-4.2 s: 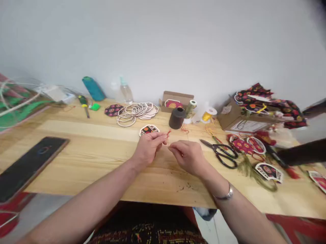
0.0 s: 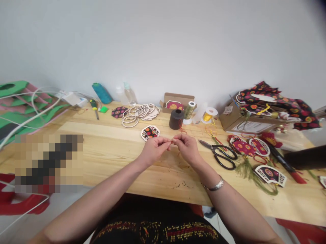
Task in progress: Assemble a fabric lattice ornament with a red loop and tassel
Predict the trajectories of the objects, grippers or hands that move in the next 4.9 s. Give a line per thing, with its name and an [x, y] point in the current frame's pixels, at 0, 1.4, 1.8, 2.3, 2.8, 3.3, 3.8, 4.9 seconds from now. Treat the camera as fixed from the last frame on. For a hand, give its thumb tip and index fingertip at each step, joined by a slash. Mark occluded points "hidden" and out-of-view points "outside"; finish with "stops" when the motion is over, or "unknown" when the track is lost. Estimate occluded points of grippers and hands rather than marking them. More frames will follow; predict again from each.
red cord loop: [172, 141] [171, 138] [166, 135] [167, 136] [166, 133] [166, 132] [163, 132] [161, 128]
black scissors: [219, 152] [219, 152] [219, 152] [219, 152] [219, 152] [217, 150] [216, 151] [184, 164]
left hand: [171, 143]/[171, 147] [170, 140]/[172, 142] [166, 137]/[168, 139] [165, 136]/[167, 138] [166, 132]/[166, 136] [165, 133]/[165, 136] [164, 132]/[164, 135] [160, 129]/[162, 131]
right hand: [173, 139]/[173, 141] [173, 138]/[171, 140] [171, 142]/[167, 144] [172, 146]/[169, 152] [171, 148]/[166, 149] [227, 157]/[221, 152] [225, 156]/[222, 154] [198, 160]/[176, 175]

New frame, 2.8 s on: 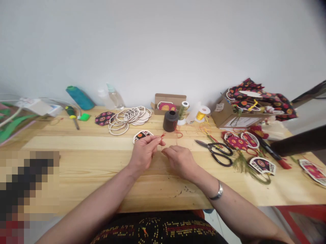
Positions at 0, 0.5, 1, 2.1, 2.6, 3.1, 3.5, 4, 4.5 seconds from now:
red cord loop: [161, 138] [161, 138] [159, 137] [156, 134] [159, 137] [158, 136] [158, 136] [158, 136] [170, 150]
black scissors: [215, 150] [213, 149] [212, 150] [189, 174] [169, 168] [213, 154] stops
left hand: [162, 138]/[162, 142] [160, 139]/[161, 141] [159, 138]/[160, 141] [155, 136]/[157, 137] [159, 138]/[160, 139] [160, 138]/[159, 140] [159, 137]/[158, 140] [158, 137]/[158, 141] [170, 150]/[171, 153]
right hand: [168, 153]/[163, 155] [224, 154]/[217, 150] [222, 154]/[218, 152] [202, 166]/[178, 184] [173, 148]/[165, 174] [212, 157]/[217, 160] [178, 144]/[172, 142] [161, 153]/[159, 157] [171, 142]/[170, 147]

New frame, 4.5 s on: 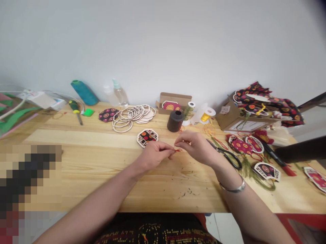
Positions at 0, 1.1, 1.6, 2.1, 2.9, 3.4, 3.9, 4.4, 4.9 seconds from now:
red cord loop: [175, 150] [168, 140] [173, 144] [173, 144] [170, 141] [171, 141] [172, 142] [170, 140] [170, 139]
left hand: [175, 151]/[176, 154] [172, 141]/[169, 144] [175, 146]/[172, 150] [174, 147]/[172, 151] [172, 143]/[171, 146] [172, 144]/[172, 147] [174, 144]/[172, 149] [172, 141]/[171, 145] [171, 142]/[169, 147]

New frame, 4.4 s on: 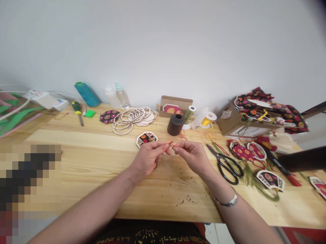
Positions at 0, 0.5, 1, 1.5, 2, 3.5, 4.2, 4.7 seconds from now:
left hand: [172, 145]/[170, 150] [170, 146]/[168, 151] [171, 146]/[169, 150] [170, 148]/[173, 146] [171, 149]/[173, 147] [172, 149]/[175, 152] [172, 150]/[174, 144] [169, 149]/[173, 146]
right hand: [172, 148]/[171, 151] [172, 150]/[172, 153] [172, 150]/[172, 153] [177, 146]/[178, 147] [175, 150]/[173, 152] [173, 150]/[173, 145] [173, 148]/[174, 152] [172, 148]/[174, 152]

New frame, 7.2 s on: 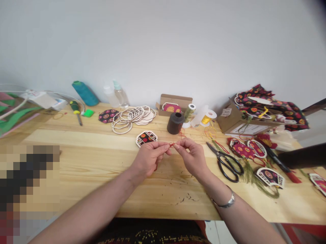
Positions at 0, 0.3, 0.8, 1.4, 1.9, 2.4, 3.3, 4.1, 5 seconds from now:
right hand: [175, 144]/[175, 149] [175, 144]/[175, 149] [175, 145]/[175, 150] [173, 147]/[172, 152] [173, 147]/[172, 151] [175, 147]/[172, 151] [174, 146]/[172, 146] [174, 149]/[170, 152] [167, 160]/[161, 161]

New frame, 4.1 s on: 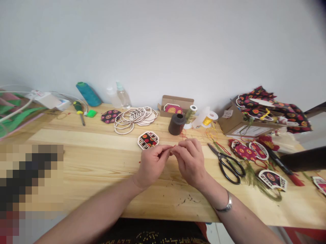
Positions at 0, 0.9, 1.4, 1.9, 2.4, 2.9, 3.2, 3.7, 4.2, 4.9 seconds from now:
right hand: [175, 150]/[172, 153] [169, 161]/[162, 162] [173, 147]/[171, 142] [176, 146]/[176, 149] [176, 146]/[176, 149] [176, 146]/[177, 149] [176, 146]/[176, 149] [173, 149]/[174, 148] [172, 148]/[176, 147] [168, 155]/[170, 158]

